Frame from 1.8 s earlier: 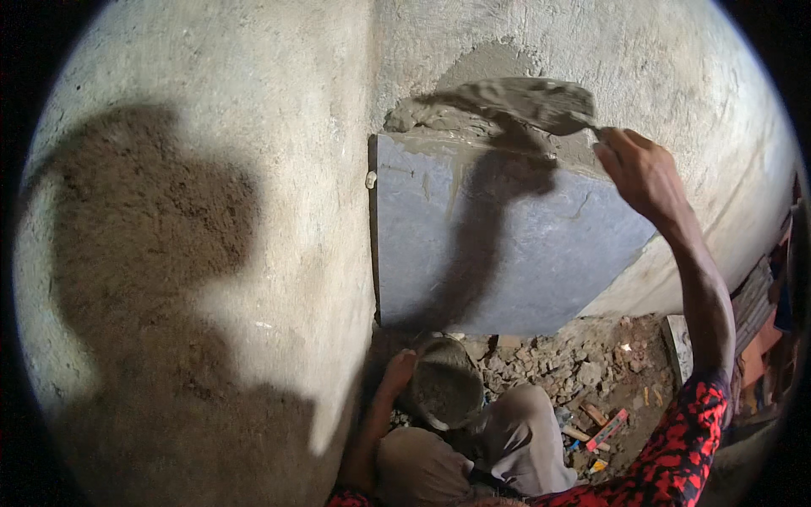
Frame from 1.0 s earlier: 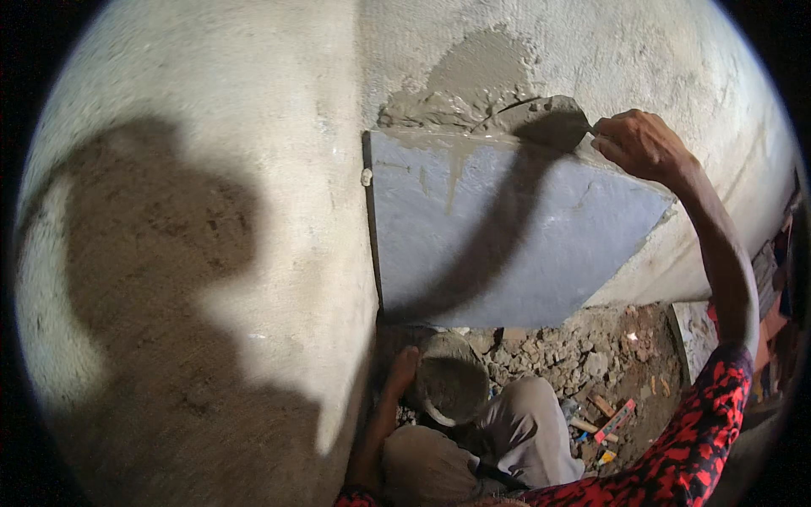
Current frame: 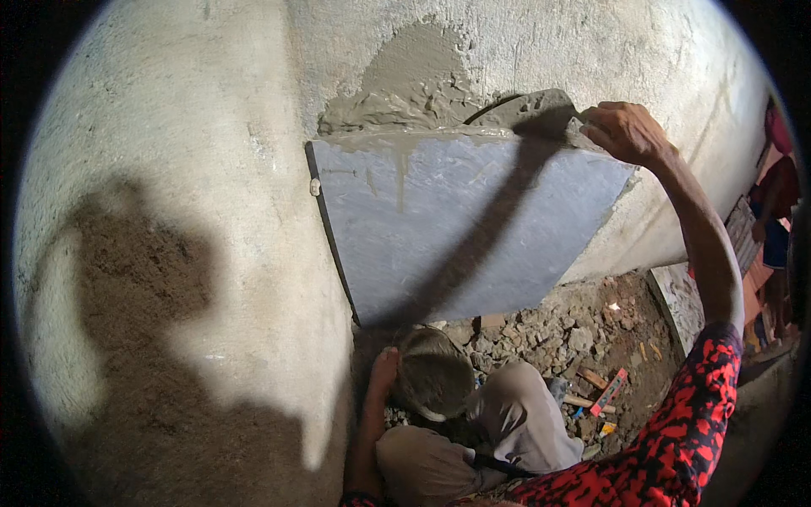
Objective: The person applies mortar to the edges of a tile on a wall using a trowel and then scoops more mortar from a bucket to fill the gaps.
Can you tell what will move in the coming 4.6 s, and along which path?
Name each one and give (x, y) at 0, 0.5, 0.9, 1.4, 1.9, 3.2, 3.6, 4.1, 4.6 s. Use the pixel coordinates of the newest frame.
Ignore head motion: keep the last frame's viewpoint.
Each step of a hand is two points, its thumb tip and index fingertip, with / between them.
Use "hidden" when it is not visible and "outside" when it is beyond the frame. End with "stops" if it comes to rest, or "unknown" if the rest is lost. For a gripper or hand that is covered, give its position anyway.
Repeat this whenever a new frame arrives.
mortar-coated metal trowel: (532, 113) (548, 116) (491, 89) (403, 95) (399, 88) (424, 85) (440, 142) (407, 143) (394, 113)
right hand: (588, 124)/(589, 118) (597, 129)/(598, 120) (563, 116)/(561, 103) (482, 86)/(499, 92) (472, 76)/(489, 76) (491, 74)/(512, 77) (486, 191)/(504, 171) (456, 186)/(476, 169) (461, 156)/(479, 144)

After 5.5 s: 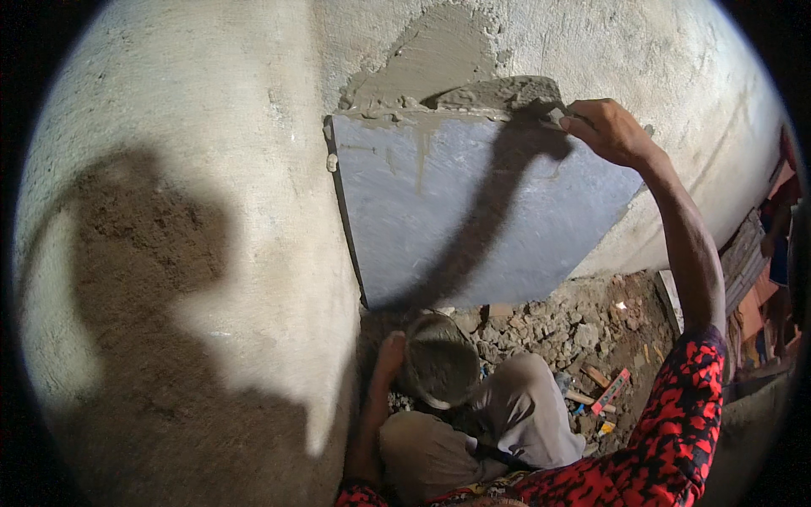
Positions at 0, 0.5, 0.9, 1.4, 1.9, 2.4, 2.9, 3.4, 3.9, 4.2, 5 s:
mortar-coated metal trowel: (512, 95) (538, 90) (540, 67) (408, 100) (470, 105) (589, 94) (590, 94) (522, 250) (463, 378) (521, 351) (637, 359)
small round mortar bucket: (441, 361) (440, 359) (438, 360) (441, 361) (441, 360) (440, 360) (439, 360) (446, 358) (447, 359) (460, 358) (624, 319)
left hand: (401, 334)/(404, 337) (399, 333)/(402, 342) (398, 333)/(403, 338) (401, 332)/(404, 336) (401, 331)/(402, 337) (397, 333)/(399, 334) (397, 332)/(398, 332) (402, 332)/(397, 333) (391, 333)/(393, 333) (404, 334)/(408, 333) (588, 302)/(587, 304)
right hand: (568, 123)/(578, 125) (593, 113)/(601, 117) (582, 112)/(586, 107) (458, 146)/(482, 136) (527, 155)/(542, 152) (607, 145)/(618, 146) (616, 141)/(623, 141) (552, 279)/(560, 277) (499, 381)/(491, 380) (543, 368)/(545, 371) (612, 393)/(611, 391)

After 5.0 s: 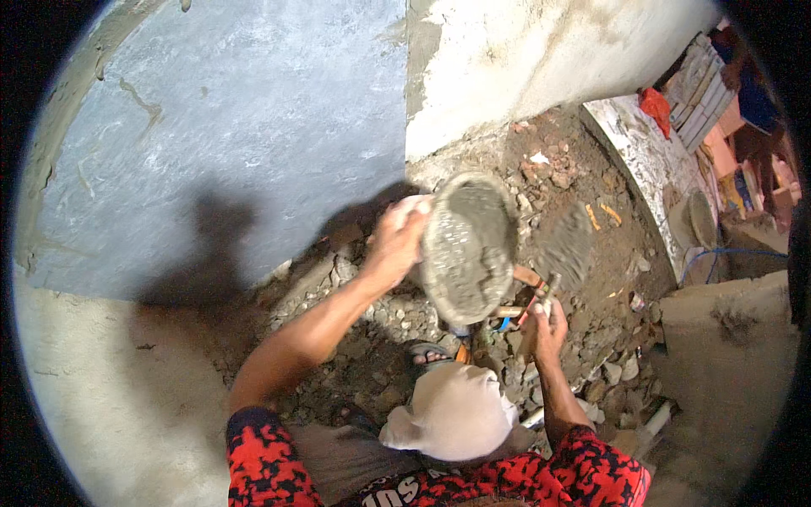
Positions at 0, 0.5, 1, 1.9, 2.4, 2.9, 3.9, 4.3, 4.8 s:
mortar-coated metal trowel: (566, 251) (612, 275) (525, 182) (200, 257) (99, 256) (184, 149) (79, 267) (52, 251) (53, 181)
small round mortar bucket: (470, 248) (556, 196) stops
left hand: (424, 207)/(435, 203) (530, 189)/(532, 188) (487, 222)/(484, 210) unknown
right hand: (536, 310)/(537, 304) (585, 327)/(594, 316) (504, 256)/(509, 242) (245, 253)/(236, 231) (134, 273)/(129, 247) (205, 205)/(207, 186) (120, 288)/(108, 258) (84, 264)/(76, 231) (76, 202)/(72, 159)

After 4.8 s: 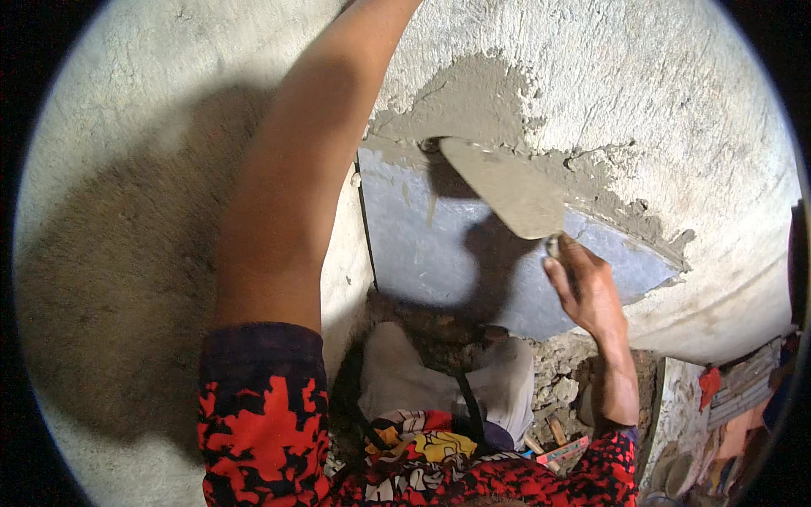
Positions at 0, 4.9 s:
mortar-coated metal trowel: (512, 194) (590, 271)
right hand: (545, 263)/(551, 231) (582, 309)/(586, 299)

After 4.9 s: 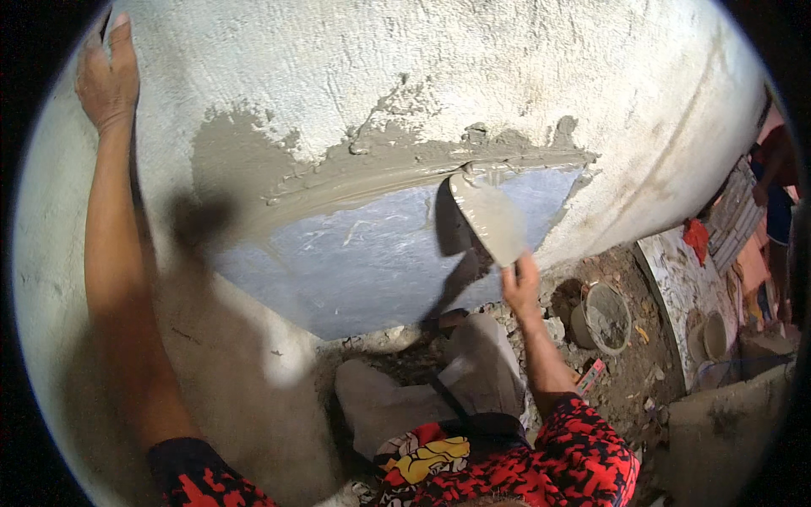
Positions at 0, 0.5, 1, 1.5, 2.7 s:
mortar-coated metal trowel: (492, 221) (559, 162) (516, 165) (431, 132) (329, 133)
right hand: (504, 262)/(503, 250) (611, 192)/(604, 183) (574, 194)/(582, 196) (506, 153)/(529, 162) (407, 122)/(442, 121)

